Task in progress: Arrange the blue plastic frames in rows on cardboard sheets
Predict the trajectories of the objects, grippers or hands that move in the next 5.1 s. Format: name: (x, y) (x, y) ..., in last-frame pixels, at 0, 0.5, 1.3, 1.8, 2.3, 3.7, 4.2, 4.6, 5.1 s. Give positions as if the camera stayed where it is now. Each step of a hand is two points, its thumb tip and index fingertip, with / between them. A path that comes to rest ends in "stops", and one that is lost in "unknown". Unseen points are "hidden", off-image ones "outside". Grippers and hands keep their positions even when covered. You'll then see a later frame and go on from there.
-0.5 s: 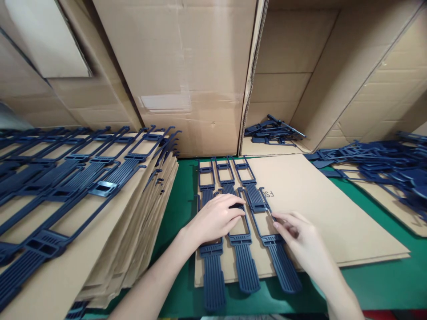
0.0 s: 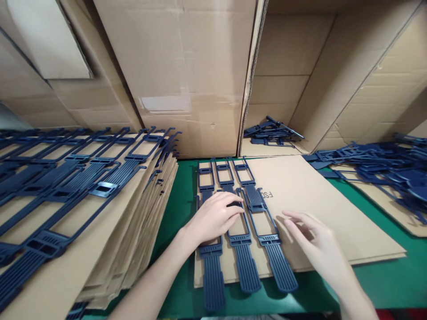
left hand: (238, 214)/(244, 214) (242, 229)/(247, 205) (220, 188)/(211, 170) (214, 185)/(196, 170) (212, 184)/(196, 170) (266, 207)/(267, 185) unknown
right hand: (285, 223)/(281, 217) (260, 229)/(259, 209) (345, 222)/(364, 214) unknown

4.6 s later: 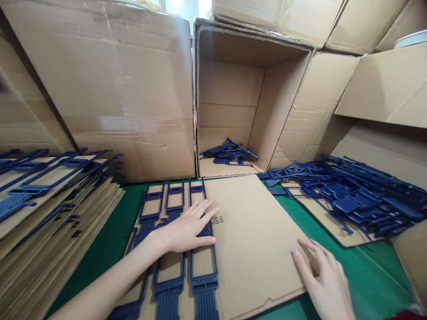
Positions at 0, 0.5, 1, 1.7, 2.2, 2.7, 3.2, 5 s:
short blue plastic frame: (286, 189) (286, 189) (286, 189) (285, 191) (287, 191) (308, 178) (268, 196) (244, 222)
right hand: (297, 253)/(299, 244) (296, 254)/(299, 244) (294, 201)/(294, 195) (288, 196)/(285, 191) (294, 196)/(287, 193) (315, 182)/(314, 178) (279, 198)/(275, 194) (271, 224)/(258, 216)

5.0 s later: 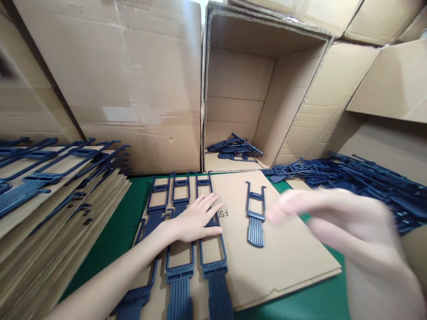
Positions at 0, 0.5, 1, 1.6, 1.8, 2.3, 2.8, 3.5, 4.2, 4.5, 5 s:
short blue plastic frame: (256, 214) (249, 213) (238, 214) (236, 214) (238, 215) (248, 201) (243, 199) (227, 198) (223, 198) stops
right hand: (284, 217)/(269, 209) (245, 208)/(243, 211) (239, 214)/(236, 213) (231, 218)/(225, 214) (234, 216)/(230, 223) (252, 198)/(248, 199) (242, 211)/(240, 208) (228, 226)/(223, 210) (232, 219)/(224, 208) (285, 188)/(284, 186) (271, 189)/(272, 185)

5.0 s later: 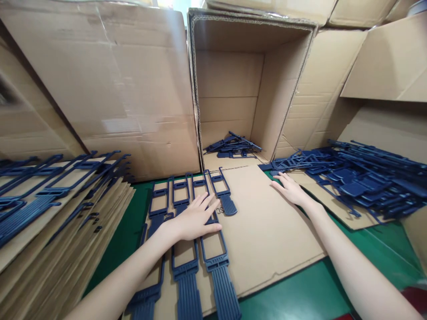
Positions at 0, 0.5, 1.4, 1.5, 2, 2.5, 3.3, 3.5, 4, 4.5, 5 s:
long blue plastic frame: (280, 165) (280, 165) (278, 166) (278, 168) (299, 155) (244, 201) (242, 204) (244, 203) (242, 204) (243, 204) (250, 217)
left hand: (224, 228)/(220, 202) (223, 227)/(220, 202) (223, 231)/(219, 203) (223, 231)/(220, 203) (223, 232)/(220, 204) (223, 231)/(219, 203) (223, 230)/(218, 201) (225, 228)/(220, 200) (229, 236)/(230, 210) (229, 236)/(229, 210) (221, 225)/(220, 200)
right hand: (272, 183)/(273, 179) (272, 183)/(272, 182) (277, 175)/(274, 169) (278, 172)/(275, 169) (291, 157)/(287, 154) (246, 190)/(245, 197) (242, 191)/(247, 184) stops

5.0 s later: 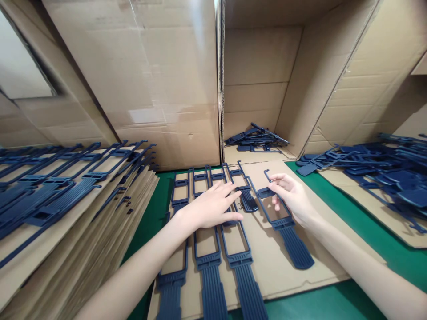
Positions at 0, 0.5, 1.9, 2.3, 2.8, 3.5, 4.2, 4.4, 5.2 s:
long blue plastic frame: (278, 215) (273, 225) (265, 234) (265, 236) (265, 237) stops
left hand: (244, 219)/(242, 194) (231, 225)/(237, 199) (227, 238)/(238, 204) (228, 238)/(238, 204) (227, 239)/(238, 204) (227, 239)/(238, 205) (233, 232)/(232, 197) (233, 232)/(233, 197) (234, 237)/(240, 202)
right hand: (268, 184)/(271, 180) (261, 192)/(263, 188) (258, 197)/(258, 197) (258, 200)/(256, 199) (258, 201)/(255, 202) (251, 211)/(246, 210) (248, 211)/(244, 205) (249, 212)/(244, 206) (251, 208)/(244, 202)

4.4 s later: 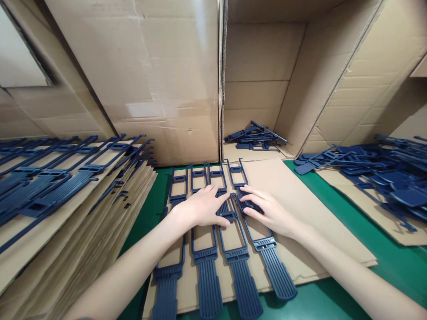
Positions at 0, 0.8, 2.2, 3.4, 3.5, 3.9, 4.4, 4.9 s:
short blue plastic frame: (314, 164) (314, 164) hidden (326, 168) (326, 168) (294, 174) (295, 184) (284, 181)
left hand: (230, 227)/(230, 193) (230, 233)/(237, 199) (242, 219)/(243, 189) (243, 218)/(243, 194) stops
right hand: (246, 209)/(241, 203) (249, 204)/(241, 199) (290, 172)/(287, 166) (319, 173)/(318, 169) (322, 170)/(319, 166) (299, 171)/(296, 171) (296, 181)/(297, 182) (285, 188)/(283, 185)

